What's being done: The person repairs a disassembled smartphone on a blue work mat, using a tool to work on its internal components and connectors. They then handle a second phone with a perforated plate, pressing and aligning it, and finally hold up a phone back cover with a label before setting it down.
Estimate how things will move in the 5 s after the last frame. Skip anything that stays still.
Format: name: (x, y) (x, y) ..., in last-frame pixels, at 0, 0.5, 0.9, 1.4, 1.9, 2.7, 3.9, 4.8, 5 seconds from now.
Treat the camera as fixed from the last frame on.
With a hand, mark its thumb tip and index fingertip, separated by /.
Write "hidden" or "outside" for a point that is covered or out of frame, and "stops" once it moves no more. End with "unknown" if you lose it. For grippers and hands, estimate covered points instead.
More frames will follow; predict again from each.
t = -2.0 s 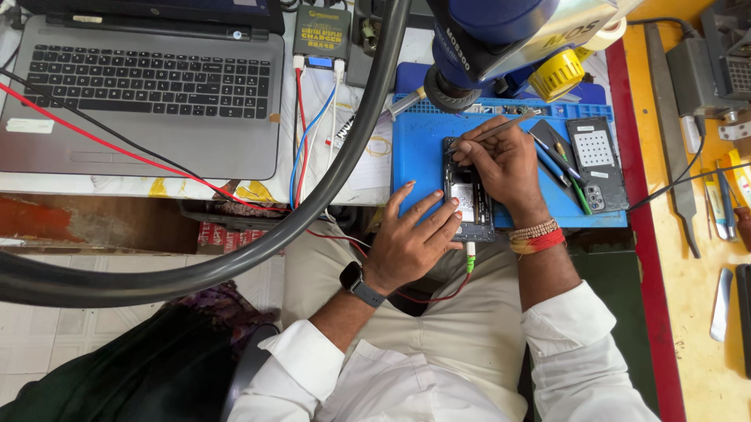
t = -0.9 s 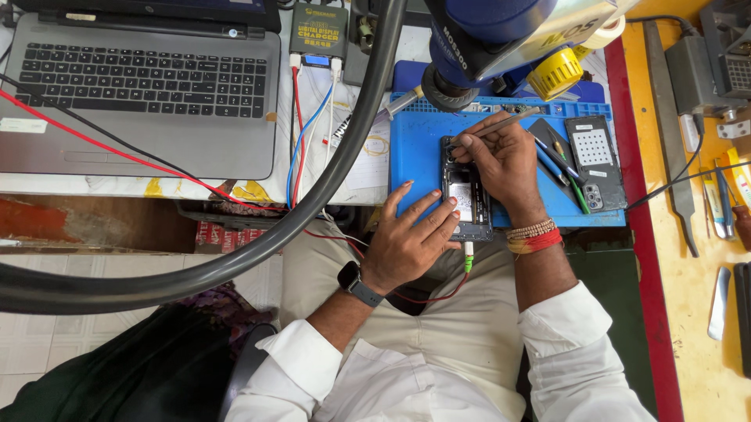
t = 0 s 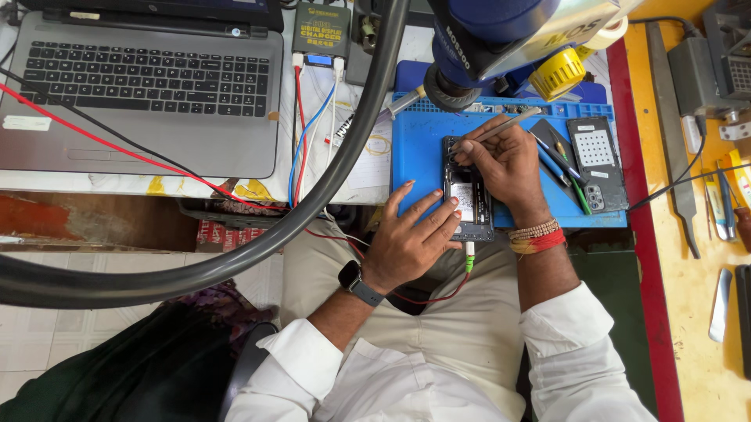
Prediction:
metal tweezers: (498, 128) (498, 129) (503, 128) (504, 125) (505, 127) (507, 144) (501, 153) stops
right hand: (463, 138)/(466, 139) (460, 138)/(463, 138) (464, 135)/(469, 133) (466, 131)/(468, 132) (463, 132)/(465, 131) (468, 149)/(475, 143) (464, 162)/(474, 158) stops

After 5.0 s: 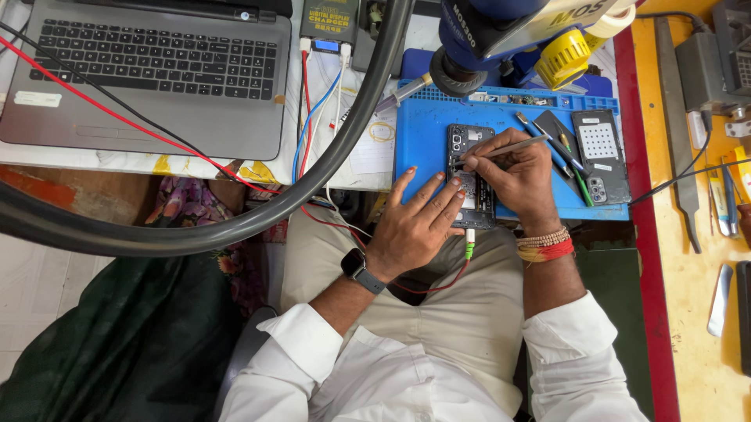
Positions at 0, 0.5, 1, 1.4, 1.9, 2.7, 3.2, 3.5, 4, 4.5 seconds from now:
metal tweezers: (506, 148) (507, 147) (507, 149) (508, 147) (510, 146) (514, 150) (515, 148) (516, 149) (514, 145) (538, 128)
left hand: (462, 233)/(459, 196) (463, 233)/(459, 196) (463, 233)/(459, 196) (464, 233)/(461, 196) (467, 232)/(462, 195) (469, 234)/(463, 197) (469, 232)/(464, 197) (469, 233)/(465, 198) (468, 232)/(463, 195) (440, 186)/(439, 169)
right hand: (468, 157)/(478, 152) (471, 152)/(479, 148) (471, 151)/(479, 147) (470, 151)/(479, 145) (475, 150)/(483, 146) (477, 157)/(485, 154) (479, 153)/(487, 151) (480, 154)/(488, 150) (478, 149)/(487, 147) (510, 128)/(521, 124)

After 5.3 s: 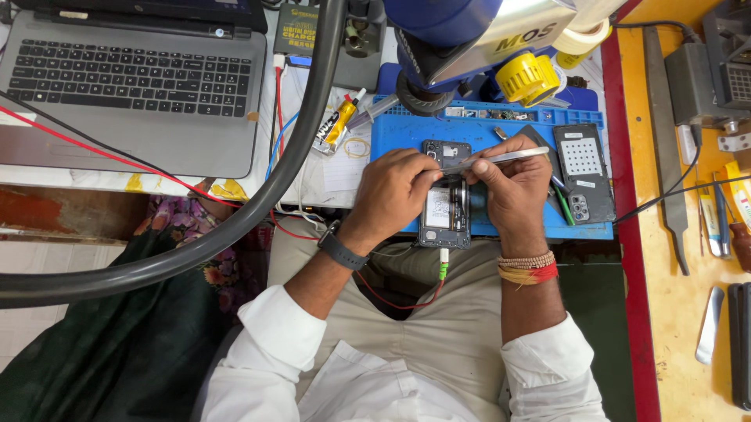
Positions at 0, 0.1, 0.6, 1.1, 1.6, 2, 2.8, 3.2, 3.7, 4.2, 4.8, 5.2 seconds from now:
metal tweezers: (499, 159) (511, 152) (492, 166) (500, 160) (500, 149) (498, 145) (501, 147) (500, 148) (499, 151) (533, 145) (510, 140) (502, 139)
left hand: (439, 172)/(431, 171) (416, 171)/(412, 173) (446, 258)/(433, 203) (453, 258)/(439, 205) (454, 257)/(437, 205) (453, 256)/(436, 203) (454, 257)/(437, 204) (454, 256)/(437, 203) (454, 257)/(437, 202) (431, 170)/(433, 142) (433, 135)/(427, 134) (436, 133)/(428, 131)
right hand: (476, 159)/(490, 155) (495, 151)/(508, 147) (468, 169)/(475, 164) (476, 162)/(486, 157) (476, 149)/(489, 147) (475, 144)/(490, 144) (476, 144)/(490, 146) (476, 146)/(490, 147) (474, 152)/(487, 151) (527, 136)/(531, 138) (492, 135)/(495, 137) (484, 135)/(491, 134)

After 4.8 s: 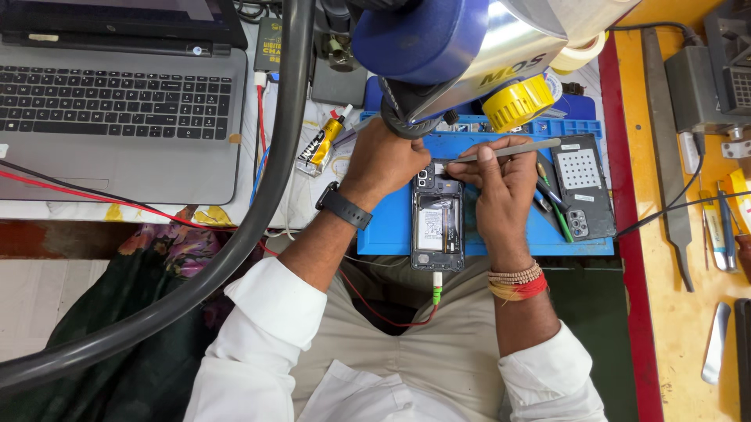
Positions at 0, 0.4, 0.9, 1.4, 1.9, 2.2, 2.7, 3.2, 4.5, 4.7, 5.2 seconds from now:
metal tweezers: (505, 151) (496, 150) (495, 146) (487, 151) (486, 151) (488, 150) (484, 152) (485, 154) (452, 175) stops
left hand: (426, 147)/(419, 146) (429, 145)/(420, 143) (424, 145)/(419, 149) (425, 146)/(442, 138) (418, 135)/(441, 105) (426, 145)/(425, 135) (422, 140)/(422, 137) (424, 134)/(432, 123) (412, 124)/(414, 122) (420, 144)/(423, 114) (427, 137)/(424, 139)
right hand: (486, 146)/(489, 148) (478, 146)/(485, 144) (474, 142)/(481, 139) (468, 148)/(474, 146) (466, 150)/(471, 147) (467, 149)/(473, 145) (463, 151)/(469, 149) (465, 151)/(473, 148) (424, 174)/(442, 160) stops

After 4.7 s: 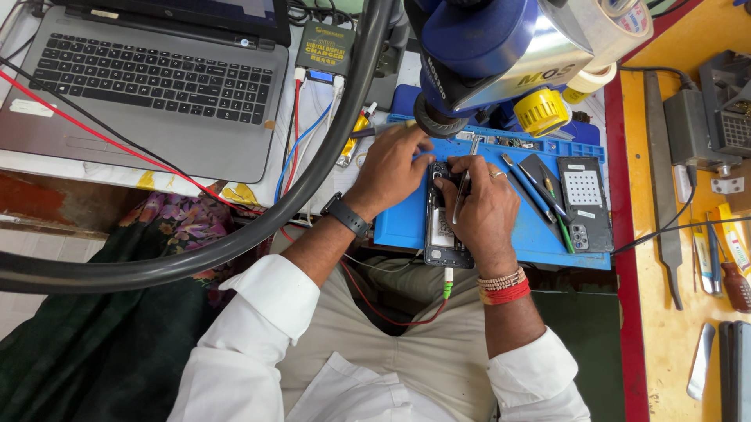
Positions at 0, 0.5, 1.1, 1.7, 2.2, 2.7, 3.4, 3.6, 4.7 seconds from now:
left hand: (437, 151)/(443, 123) (443, 146)/(441, 147) (430, 150)/(449, 120) (435, 156)/(434, 152) (432, 147)/(429, 152) (435, 152)/(428, 153) (429, 156)/(457, 142) (437, 162)/(462, 142) (434, 165)/(469, 126)

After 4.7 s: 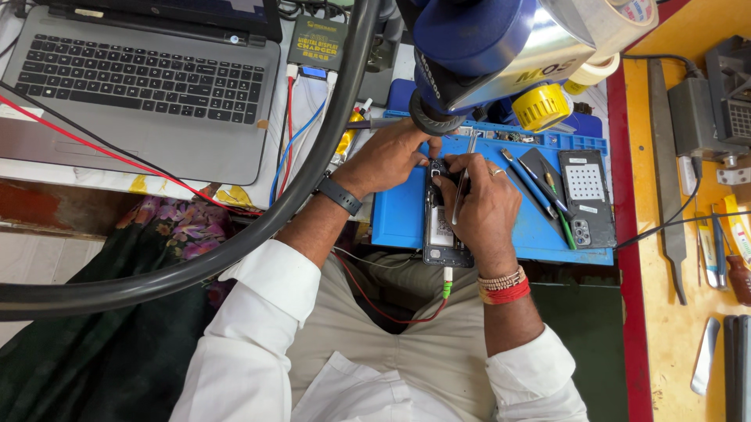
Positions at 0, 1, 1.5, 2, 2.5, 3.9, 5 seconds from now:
disassembled black smartphone: (448, 213) (448, 213) (448, 213) (448, 213) (448, 213) (449, 208) (452, 237)
metal tweezers: (462, 179) (464, 181) (460, 181) (461, 180) (475, 189) (476, 267) (494, 245)
red charging cable with green and white plug: (366, 298) (366, 298) (366, 298) (366, 298) (366, 298) (366, 298) (355, 308)
left hand: (432, 161)/(467, 121) (435, 154)/(432, 142) (431, 153)/(440, 132) (427, 160)/(446, 111) (342, 205)/(367, 184) (431, 235)/(431, 244) (423, 222)/(422, 230)
right hand: (436, 179)/(455, 168) (435, 178)/(457, 169) (435, 178)/(455, 169) (435, 180)/(455, 169) (458, 169)/(470, 167) (473, 266)/(472, 267) (454, 261)/(482, 240)

